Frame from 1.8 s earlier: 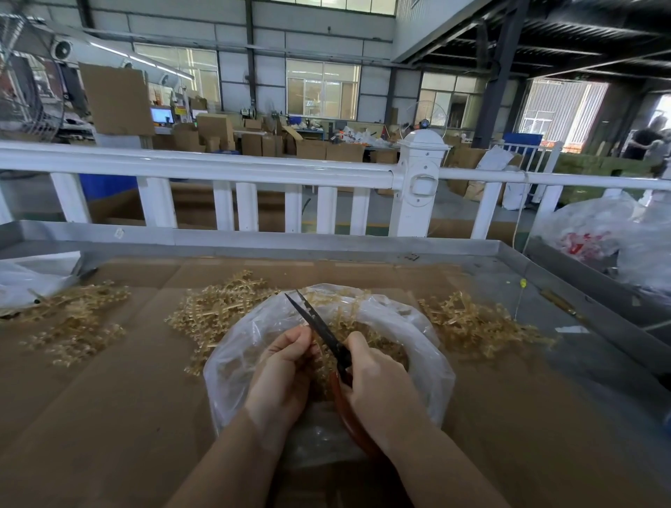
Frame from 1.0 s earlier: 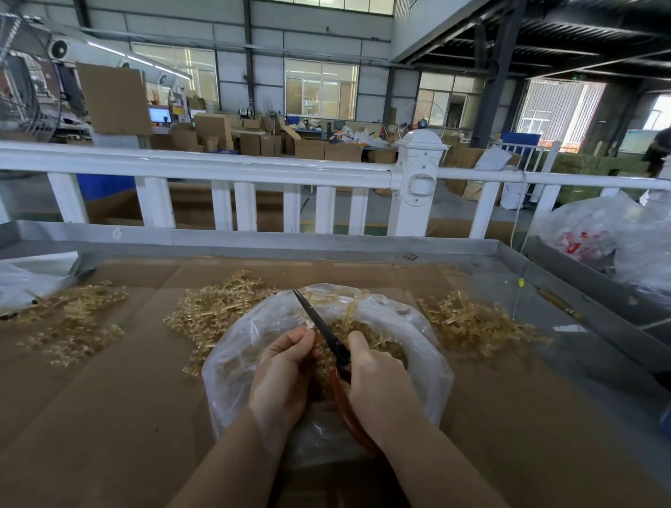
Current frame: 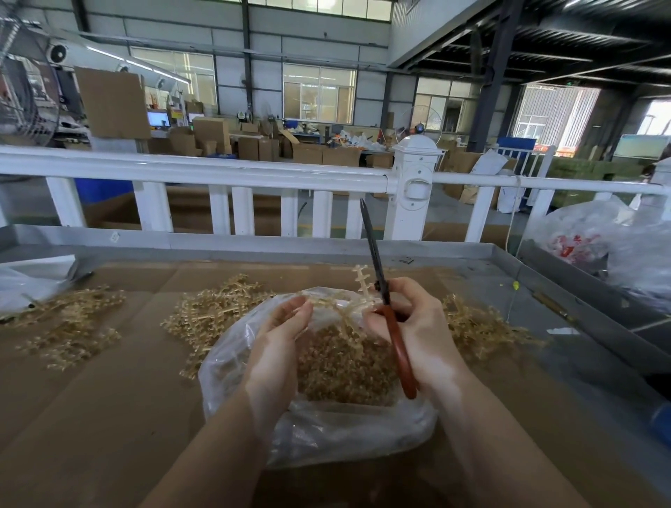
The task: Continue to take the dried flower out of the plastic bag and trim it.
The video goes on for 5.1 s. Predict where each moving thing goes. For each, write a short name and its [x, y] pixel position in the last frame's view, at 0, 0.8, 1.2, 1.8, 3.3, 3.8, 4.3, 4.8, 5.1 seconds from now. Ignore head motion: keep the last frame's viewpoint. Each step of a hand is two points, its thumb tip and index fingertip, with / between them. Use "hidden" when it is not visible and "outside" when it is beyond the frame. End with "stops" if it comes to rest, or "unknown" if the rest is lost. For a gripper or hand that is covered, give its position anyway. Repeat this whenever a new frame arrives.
red-handled scissors: [385, 294] [398, 301] [368, 326] [360, 333] [351, 358] [349, 359] stops
golden dried flower sprig: [348, 309] [354, 305] [334, 330] [318, 338] [261, 331] [260, 330] [257, 333] [252, 337] [258, 339]
left hand: [310, 305]/[311, 300] [325, 307]/[348, 349] [343, 348]/[342, 338] [343, 342]/[327, 338] [288, 321]/[284, 314] [283, 320]/[280, 315] [281, 323]/[279, 319] [279, 323]/[277, 318] [287, 328]/[283, 323]
right hand: [360, 315]/[367, 291] [362, 313]/[379, 290] [347, 339]/[352, 321] [340, 347]/[349, 331] [333, 382]/[343, 345] [332, 383]/[342, 347] [331, 388]/[338, 351] stops

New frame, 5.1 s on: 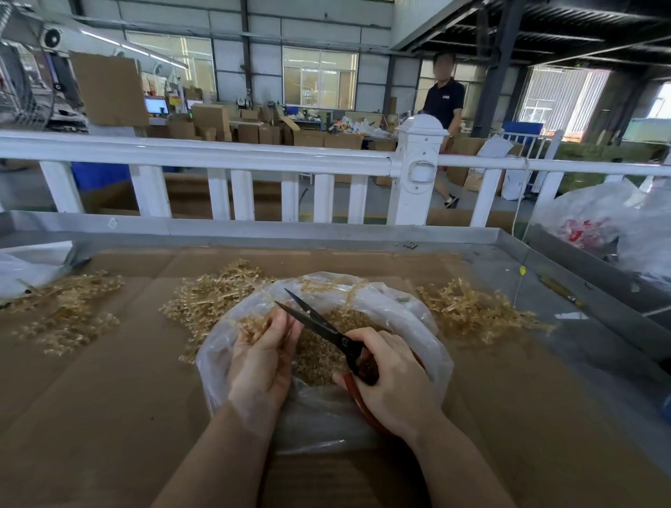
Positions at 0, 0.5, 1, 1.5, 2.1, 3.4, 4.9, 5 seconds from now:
left hand: [287, 313]/[283, 308] [282, 312]/[279, 308] [285, 315]/[283, 307] [283, 313]/[279, 308] [289, 317]/[285, 308] [298, 322]/[295, 310] [292, 319]/[289, 308] [293, 319]/[290, 306]
right hand: [332, 375]/[339, 337] [330, 374]/[337, 338] [327, 374]/[336, 339] [322, 375]/[336, 343] [325, 374]/[339, 341] [324, 368]/[339, 339] stops

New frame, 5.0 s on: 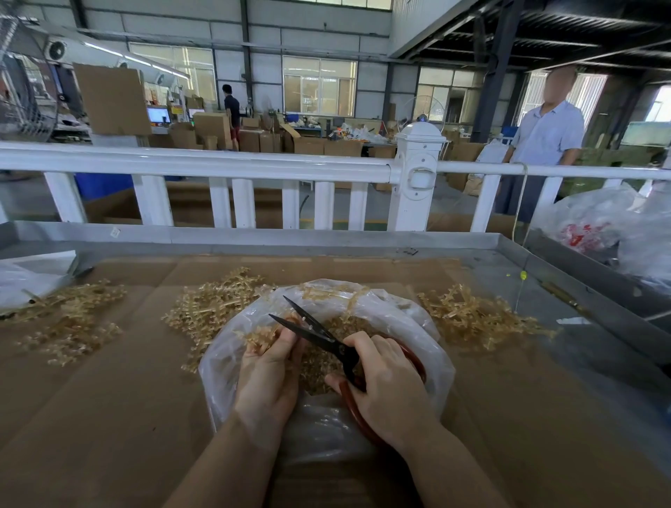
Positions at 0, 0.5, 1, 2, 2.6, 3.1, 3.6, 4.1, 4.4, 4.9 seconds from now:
left hand: [295, 327]/[291, 315] [303, 331]/[302, 320] [304, 327]/[304, 319] [303, 332]/[302, 315] [312, 334]/[315, 320] [310, 332]/[312, 319] [280, 316]/[292, 315] [295, 326]/[294, 316] [299, 325]/[296, 320] [302, 326]/[295, 328]

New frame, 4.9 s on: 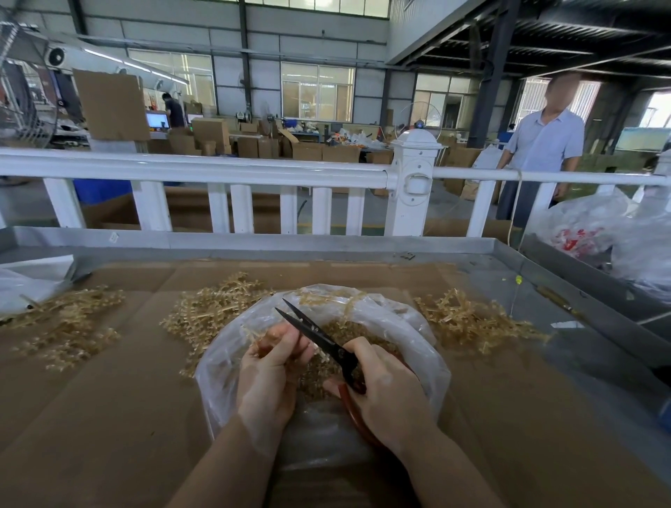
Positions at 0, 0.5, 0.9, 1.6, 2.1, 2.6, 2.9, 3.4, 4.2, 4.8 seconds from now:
red-handled scissors: [344, 359] [344, 354] [344, 354] [345, 355] [346, 355] [347, 354] [346, 353] [347, 356] [350, 347] [351, 346]
golden dried flower sprig: [275, 339] [288, 340] [290, 341] [292, 340] [293, 340] [294, 339] [294, 339] [295, 340] [302, 334] [294, 335]
left hand: [300, 330]/[293, 333] [311, 337]/[306, 335] [309, 333]/[304, 335] [314, 339]/[314, 336] [314, 339]/[311, 333] [316, 340]/[314, 336] [316, 338]/[313, 339] [317, 342]/[315, 339] [313, 341]/[311, 337] [312, 337]/[303, 323]
right hand: [320, 380]/[337, 357] [319, 370]/[335, 354] [318, 370]/[336, 353] [319, 371]/[338, 353] [319, 369]/[336, 347] [320, 366]/[337, 347] [318, 363]/[335, 345] [317, 369]/[336, 347] [337, 365]/[345, 330] [341, 369]/[351, 330]

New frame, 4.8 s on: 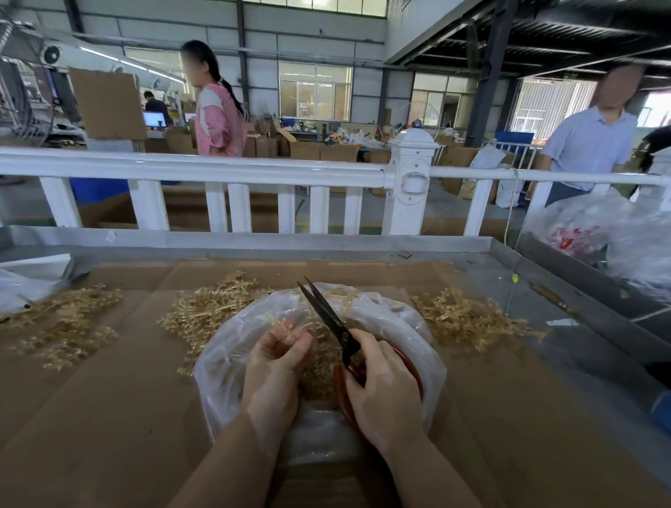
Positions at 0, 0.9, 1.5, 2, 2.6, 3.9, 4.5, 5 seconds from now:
red-handled scissors: [348, 344] [346, 345] [349, 327] [345, 328] [347, 325] [344, 347] stops
golden dried flower sprig: [291, 333] [281, 338] [298, 336] [302, 334] [314, 334] [283, 320] [283, 323] [282, 326]
left hand: [309, 335]/[300, 321] [305, 337]/[290, 330] [321, 340]/[307, 332] [319, 341]/[296, 336] [328, 352]/[327, 324] [299, 330]/[293, 308] [308, 334]/[305, 316] [312, 335]/[302, 318]
right hand: [338, 367]/[348, 328] [334, 366]/[344, 328] [331, 338]/[335, 320] [326, 342]/[333, 321] [333, 341]/[336, 313] [316, 371]/[336, 339] [315, 364]/[336, 347] [330, 359]/[338, 347]

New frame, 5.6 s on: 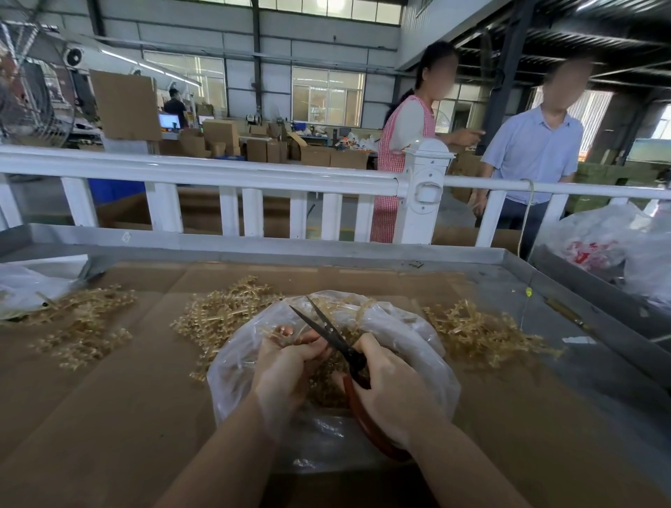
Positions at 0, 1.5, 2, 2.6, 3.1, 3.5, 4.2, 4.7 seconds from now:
golden dried flower sprig: [295, 335] [297, 343] [304, 344] [307, 343] [304, 345] [312, 350] [321, 355] [320, 353]
left hand: [324, 348]/[304, 328] [312, 339]/[316, 333] [318, 340]/[322, 332] [317, 341]/[320, 329] [312, 330]/[331, 328] [312, 338]/[321, 339] [319, 343]/[325, 343] [319, 336]/[324, 340]
right hand: [333, 370]/[348, 360] [337, 378]/[343, 350] [332, 373]/[343, 352] [331, 374]/[345, 359] [330, 386]/[348, 370] [333, 387]/[347, 368] [325, 371]/[341, 345] [325, 362]/[338, 346]

